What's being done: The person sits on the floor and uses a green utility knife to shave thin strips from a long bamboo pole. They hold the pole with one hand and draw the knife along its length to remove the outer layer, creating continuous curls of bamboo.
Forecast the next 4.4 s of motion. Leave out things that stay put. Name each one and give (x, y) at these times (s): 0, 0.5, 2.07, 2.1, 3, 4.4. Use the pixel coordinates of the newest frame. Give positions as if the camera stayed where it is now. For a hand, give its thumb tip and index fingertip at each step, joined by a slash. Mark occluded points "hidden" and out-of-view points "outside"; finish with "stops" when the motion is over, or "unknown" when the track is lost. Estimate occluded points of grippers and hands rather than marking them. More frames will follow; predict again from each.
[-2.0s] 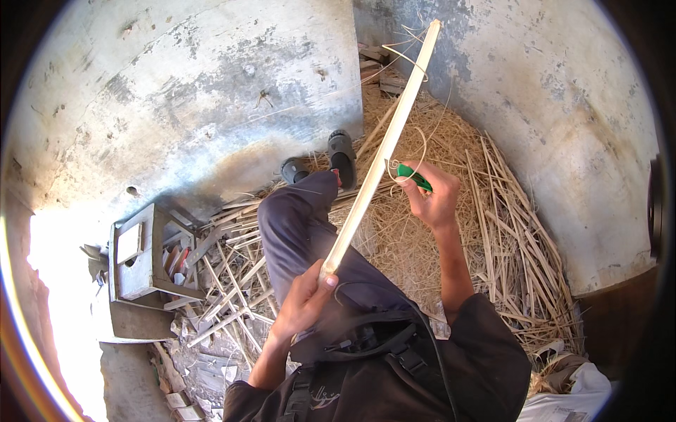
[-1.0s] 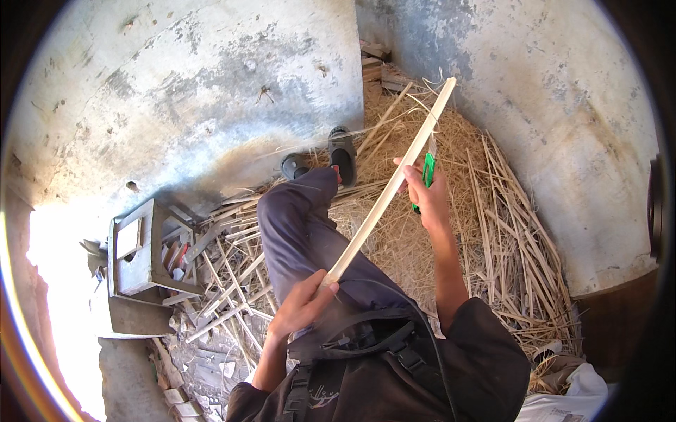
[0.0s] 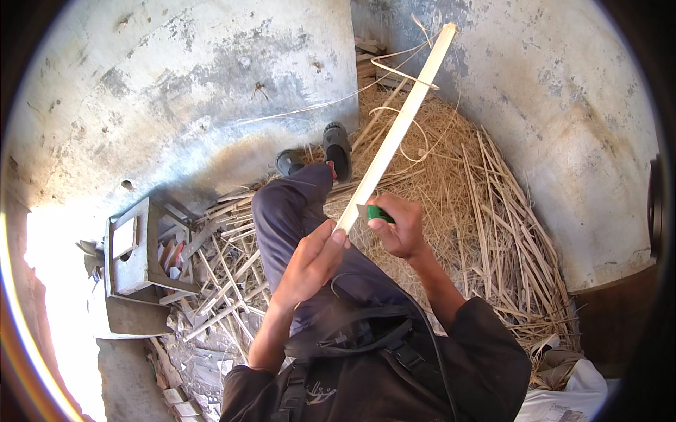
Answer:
long bamboo strip: (391, 143) (386, 136) (363, 156) (364, 155) (293, 166) (320, 115)
green utility knife: (377, 214) (371, 218) (391, 178) (392, 174) (423, 198) (362, 178)
left hand: (340, 232)/(346, 247) (333, 232)/(337, 251) (319, 248)/(317, 262) (319, 250)/(318, 265) (290, 249)/(289, 261) (301, 223)/(302, 233)
right hand: (368, 219)/(368, 201) (358, 227)/(362, 200) (380, 177)/(385, 160) (384, 172)/(388, 156) (413, 211)/(422, 191) (340, 184)/(336, 166)

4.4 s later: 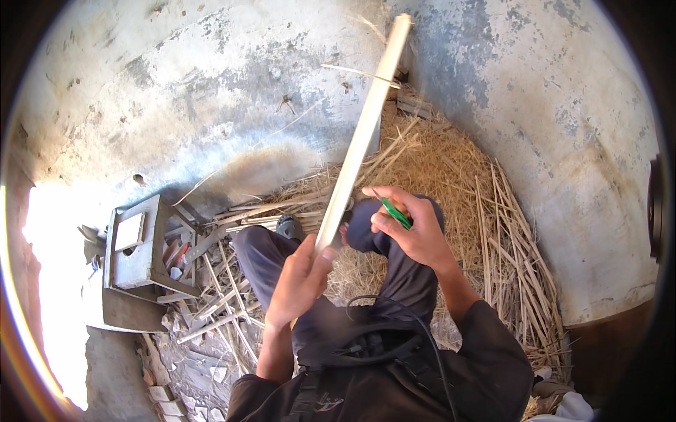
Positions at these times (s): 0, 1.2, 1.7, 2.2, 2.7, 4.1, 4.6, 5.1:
long bamboo strip: (359, 145) (362, 110) (372, 108) (364, 108) (358, 109) (379, 113) (378, 114) (357, 121)
green utility knife: (395, 213) (371, 186) (377, 183) (374, 177) (369, 181) (386, 168) (387, 167) (397, 160)
left hand: (330, 250)/(329, 260) (337, 193)/(347, 207) (344, 191)/(352, 209) (336, 196)/(343, 215) (331, 203)/(336, 223) (356, 194)/(361, 209) (352, 202)/(356, 220) (338, 208)/(342, 227)
right hand: (373, 217)/(370, 198) (364, 196)/(367, 178) (369, 195)/(374, 176) (366, 187)/(373, 170) (362, 191)/(370, 175) (376, 177)/(383, 161) (385, 163)/(392, 154) (387, 164)/(391, 155)

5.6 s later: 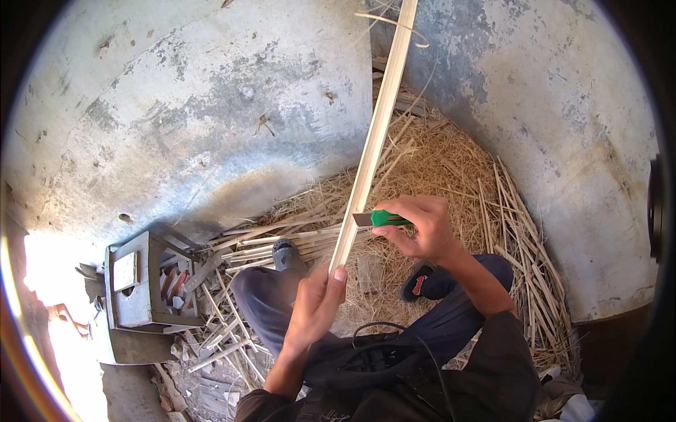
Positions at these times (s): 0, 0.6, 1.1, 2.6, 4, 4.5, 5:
long bamboo strip: (370, 158) (369, 159) (365, 161) (359, 229) (375, 196) (377, 160) (380, 154)
green utility knife: (384, 218) (384, 217) (382, 213) (422, 137) (428, 142) (385, 211) (376, 230)
left hand: (340, 269)/(341, 292) (336, 274)/(335, 301) (333, 282)/(332, 306) (325, 319)/(321, 340) (332, 288)/(341, 287) (326, 265)/(343, 262) (331, 263)/(346, 257)
right hand: (371, 234)/(378, 213) (373, 230)/(380, 209) (375, 218)/(380, 205) (410, 138)/(413, 137) (396, 143)/(394, 146) (379, 216)/(381, 204) (369, 241)/(375, 222)

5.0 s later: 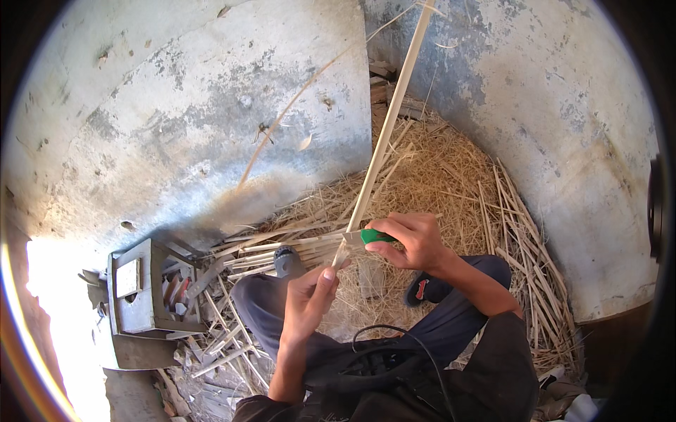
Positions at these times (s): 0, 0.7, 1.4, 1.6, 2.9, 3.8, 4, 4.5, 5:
long bamboo strip: (377, 160) (373, 157) (370, 183) (369, 185) (375, 164) (366, 159) (367, 159) (366, 178) (370, 197)
green utility knife: (374, 236) (378, 220) (396, 188) (397, 185) (369, 244) (369, 234) (372, 230) (390, 201) (410, 171)
left hand: (329, 270)/(345, 264) (329, 274)/(341, 267) (327, 287)/(339, 284) (326, 291)/(337, 290) (334, 278)/(336, 263) (331, 277)/(334, 262) (331, 278)/(335, 263) (332, 288)/(336, 276) (330, 305)/(332, 292)
right hand: (367, 248)/(373, 229) (370, 229)/(378, 214) (387, 194)/(394, 183) (387, 190)/(394, 179) (361, 258)/(366, 238) (360, 246)/(367, 229) (362, 241)/(369, 226) (378, 208)/(384, 195) (396, 176)/(398, 171)

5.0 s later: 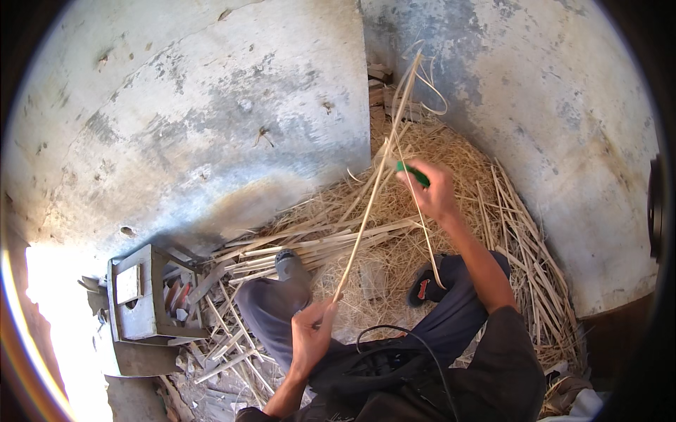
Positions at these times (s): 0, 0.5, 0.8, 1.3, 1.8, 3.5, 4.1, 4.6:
long bamboo strip: (372, 198) (376, 202) (379, 218) (389, 186) (389, 185) (384, 213) (334, 185) (359, 173)
green utility knife: (411, 172) (411, 162) (414, 174) (406, 187) (407, 197) (449, 150) (456, 160) (371, 230)
left hand: (335, 306)/(337, 294) (333, 313)/(332, 304) (344, 316)/(338, 301) (371, 260)/(367, 253) (359, 266)/(356, 279) (349, 286)/(334, 294) (321, 263)/(313, 276) (330, 259)/(337, 274)
right hand: (398, 177)/(399, 172) (406, 167)/(396, 163) (394, 174)/(385, 172) (393, 193)/(384, 183) (394, 206)/(397, 186) (430, 147)/(432, 131) (456, 157)/(435, 156) (360, 244)/(363, 225)

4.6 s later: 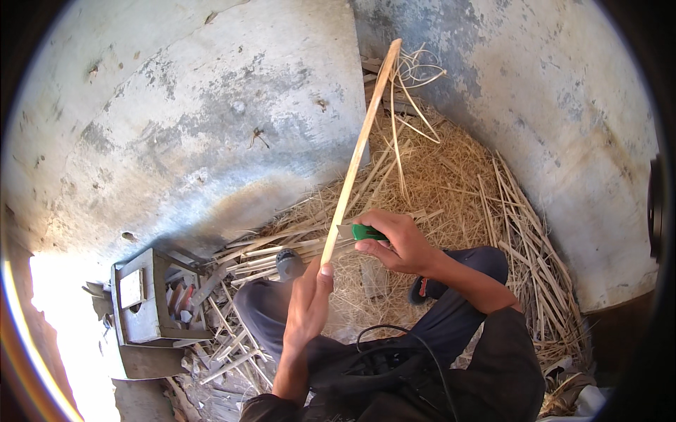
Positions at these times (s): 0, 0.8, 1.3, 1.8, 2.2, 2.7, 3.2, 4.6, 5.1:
long bamboo strip: (352, 174) (360, 172) (358, 178) (360, 193) (358, 204) (357, 219) (357, 224) (373, 201) (377, 202)
green utility knife: (365, 232) (366, 237) (368, 233) (384, 206) (392, 195) (410, 164) (410, 138) (409, 181) (417, 176)
left hand: (324, 262)/(333, 277) (330, 269)/(337, 280) (332, 274)/(333, 284) (333, 281)/(332, 287) (333, 291)/(331, 294) (331, 312)/(331, 305) (331, 310)/(324, 300) (334, 280)/(337, 280) (339, 286)/(342, 268)
right hand: (353, 247)/(358, 228) (358, 249)/(361, 225) (360, 245)/(364, 222) (369, 224)/(375, 204) (380, 200)/(384, 185) (395, 164)/(398, 157) (415, 137)/(402, 149) (386, 184)/(386, 193) (395, 174)/(396, 181)

